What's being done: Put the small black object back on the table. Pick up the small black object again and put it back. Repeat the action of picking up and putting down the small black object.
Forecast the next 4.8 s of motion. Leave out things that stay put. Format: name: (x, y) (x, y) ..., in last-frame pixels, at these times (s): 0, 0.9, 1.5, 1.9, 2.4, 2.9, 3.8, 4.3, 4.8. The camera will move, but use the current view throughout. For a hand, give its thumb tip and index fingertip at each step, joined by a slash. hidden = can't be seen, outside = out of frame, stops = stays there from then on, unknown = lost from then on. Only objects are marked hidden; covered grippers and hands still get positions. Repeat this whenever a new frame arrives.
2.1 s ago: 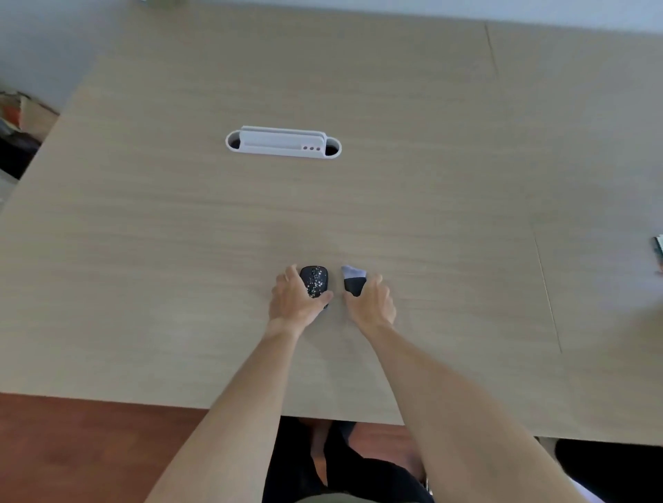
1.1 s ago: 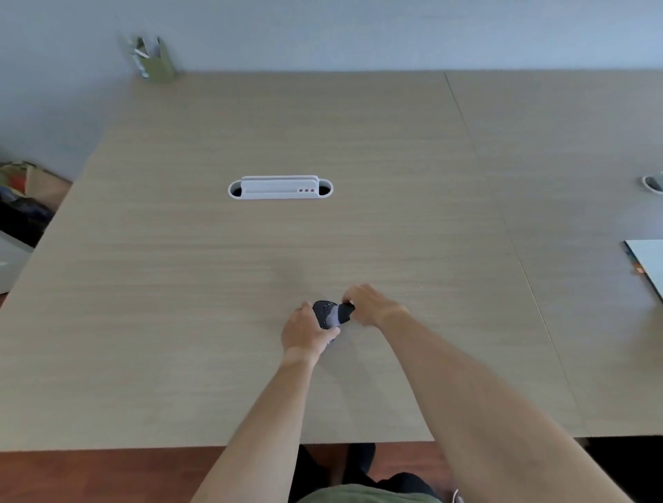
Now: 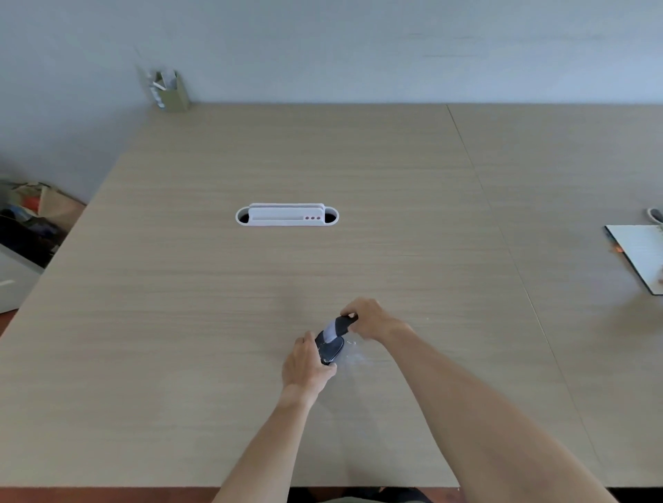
small black brush with pale bristles: (341, 326) (345, 331) (349, 343) (337, 342) (351, 332) (358, 333) (348, 329) (342, 336) (349, 337)
left hand: (332, 362)/(316, 343) (324, 367)/(320, 340) (319, 367)/(329, 337) (317, 371)/(323, 346) (320, 367)/(320, 339) (327, 361)/(313, 345) (325, 370)/(324, 324) (326, 373)/(323, 325) (312, 350)/(338, 330)
right hand: (366, 323)/(355, 327) (366, 326)/(346, 329) (370, 335)/(353, 343) (360, 338)/(348, 344) (367, 330)/(358, 331) (376, 327)/(365, 327) (368, 328)/(359, 333) (363, 336)/(355, 344) (370, 329)/(362, 337)

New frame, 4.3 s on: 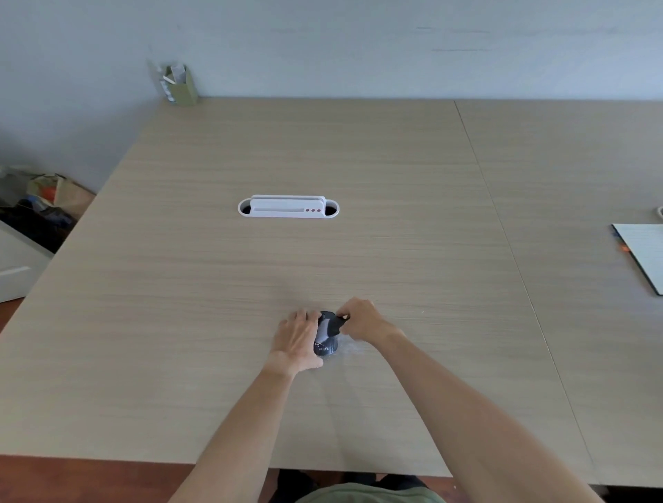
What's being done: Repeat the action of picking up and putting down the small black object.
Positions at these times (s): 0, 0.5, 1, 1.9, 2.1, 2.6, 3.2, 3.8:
small black brush with pale bristles: (335, 325) (341, 326) (331, 334) (327, 336) (345, 331) (351, 327) (341, 319) (336, 333)
left hand: (318, 361)/(318, 314) (306, 338)/(333, 320) (316, 347)/(320, 319) (320, 357)/(313, 337) (313, 356)/(309, 333) (319, 360)/(307, 340) (322, 360)/(309, 339) (313, 360)/(311, 330)
right hand: (355, 326)/(347, 333) (363, 319)/(353, 326) (355, 333)/(347, 337) (352, 334)/(339, 341) (367, 327)/(352, 332) (376, 331)/(348, 321) (357, 329)/(343, 317) (357, 335)/(352, 338)

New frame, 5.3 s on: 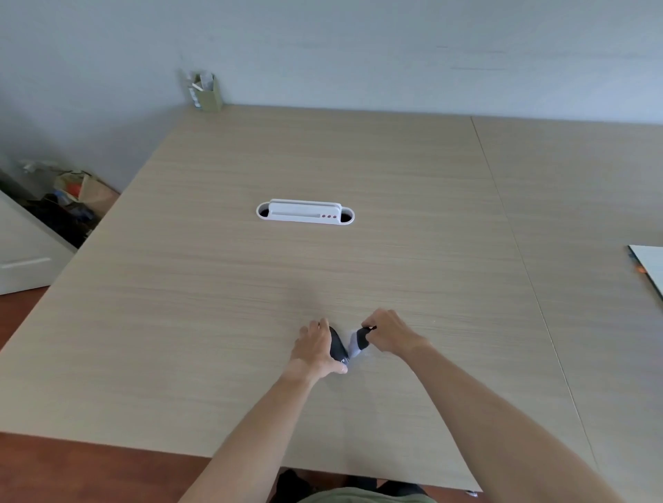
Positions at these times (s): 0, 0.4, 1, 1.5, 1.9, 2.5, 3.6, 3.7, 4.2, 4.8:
small black brush with pale bristles: (362, 338) (360, 341) (342, 327) (333, 336) (329, 331) (347, 331) (348, 336) (354, 330) (352, 336) (347, 340)
left hand: (343, 371)/(325, 331) (333, 380)/(324, 316) (345, 375)/(318, 322) (344, 373)/(323, 351) (344, 376)/(323, 362) (346, 374)/(324, 357) (343, 373)/(323, 355) (343, 373)/(321, 356) (344, 373)/(320, 356) (342, 376)/(317, 350)
right hand: (385, 336)/(380, 336) (381, 338)/(374, 339) (365, 330)/(361, 334) (358, 336)/(354, 338) (352, 332)/(349, 335) (369, 330)/(363, 332) (368, 333)/(363, 338) (375, 331)/(371, 335) (374, 334)/(362, 341) (368, 343)/(347, 348)

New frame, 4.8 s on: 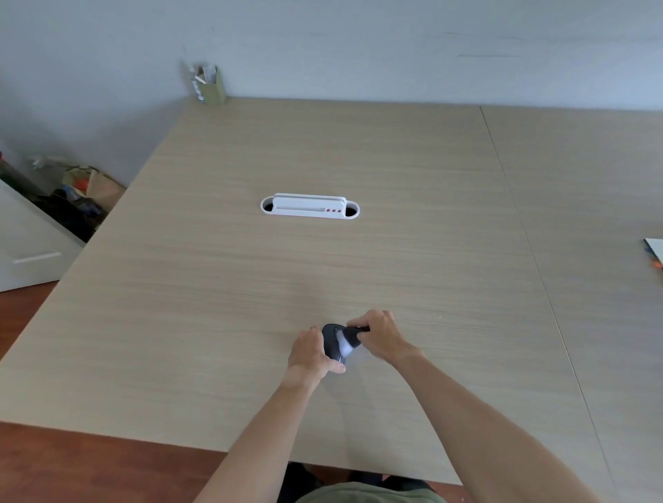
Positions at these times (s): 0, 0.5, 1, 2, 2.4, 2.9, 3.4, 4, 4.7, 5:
small black brush with pale bristles: (351, 336) (361, 320) (344, 334) (361, 335) (357, 336) (356, 338) (348, 332) (350, 332) (343, 333) (345, 327)
left hand: (346, 371)/(322, 346) (333, 371)/(327, 348) (317, 364)/(327, 348) (336, 365)/(316, 343) (345, 364)/(332, 334) (353, 361)/(320, 336) (339, 367)/(324, 335) (336, 374)/(328, 335) (344, 366)/(325, 339) (343, 372)/(324, 345)
right hand: (373, 339)/(351, 344) (379, 327)/(372, 331) (366, 331)/(350, 332) (378, 339)/(371, 344) (375, 338)/(360, 342) (375, 341)/(373, 342) (367, 336)/(362, 340) (370, 334)/(362, 340) (361, 335)/(350, 337) (364, 329)/(351, 328)

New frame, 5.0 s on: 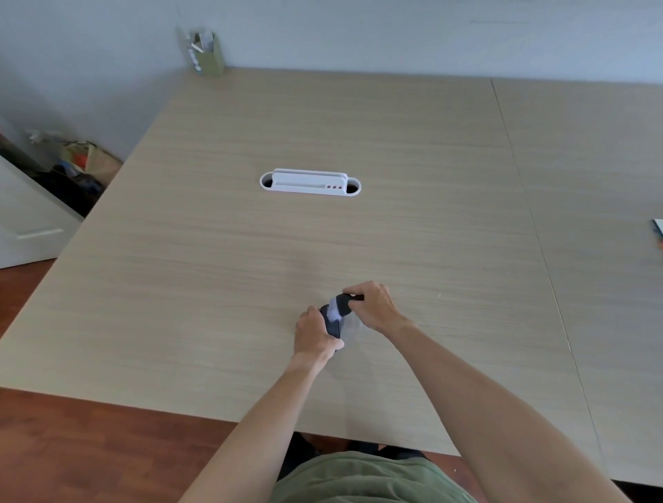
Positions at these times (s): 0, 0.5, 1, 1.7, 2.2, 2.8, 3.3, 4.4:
small black brush with pale bristles: (343, 304) (342, 309) (347, 299) (355, 305) (359, 318) (357, 305) (339, 318) (338, 312)
left hand: (341, 347)/(322, 321) (337, 351)/(325, 325) (334, 356)/(323, 330) (331, 355)/(317, 311) (330, 354)/(319, 318) (326, 352)/(329, 318) (323, 342)/(327, 312) (345, 354)/(331, 322)
right hand: (362, 305)/(349, 304) (365, 314)/(358, 317) (365, 301)/(358, 307) (373, 307)/(369, 311) (376, 319)/(358, 314) (373, 310)/(362, 313) (356, 316)/(349, 320) (358, 313)/(358, 317)

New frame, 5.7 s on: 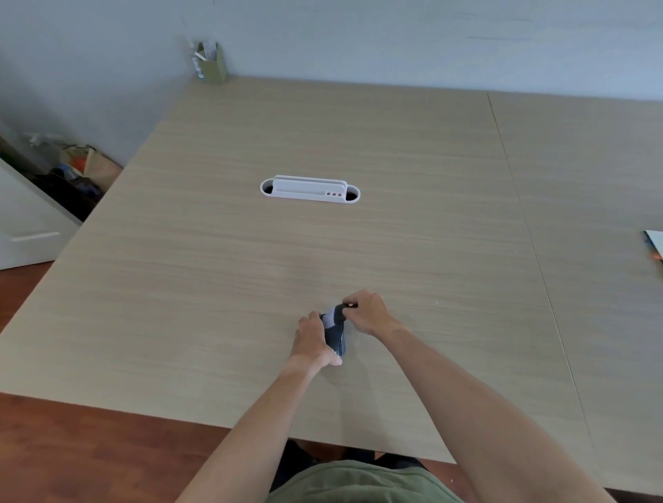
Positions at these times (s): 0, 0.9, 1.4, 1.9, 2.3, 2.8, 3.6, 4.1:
small black brush with pale bristles: (339, 313) (355, 310) (353, 312) (357, 321) (355, 331) (343, 331) (342, 332) (352, 320)
left hand: (341, 364)/(321, 325) (339, 367)/(327, 322) (338, 367)/(325, 322) (336, 368)/(332, 316) (328, 370)/(332, 314) (326, 370)/(331, 316) (326, 372)/(334, 316) (341, 362)/(339, 321)
right hand: (358, 313)/(357, 321) (370, 307)/(367, 313) (363, 309)/(365, 309) (375, 324)/(377, 327) (371, 333)/(370, 341) (359, 335)/(343, 329) (358, 331)/(341, 332) (368, 323)/(362, 328)

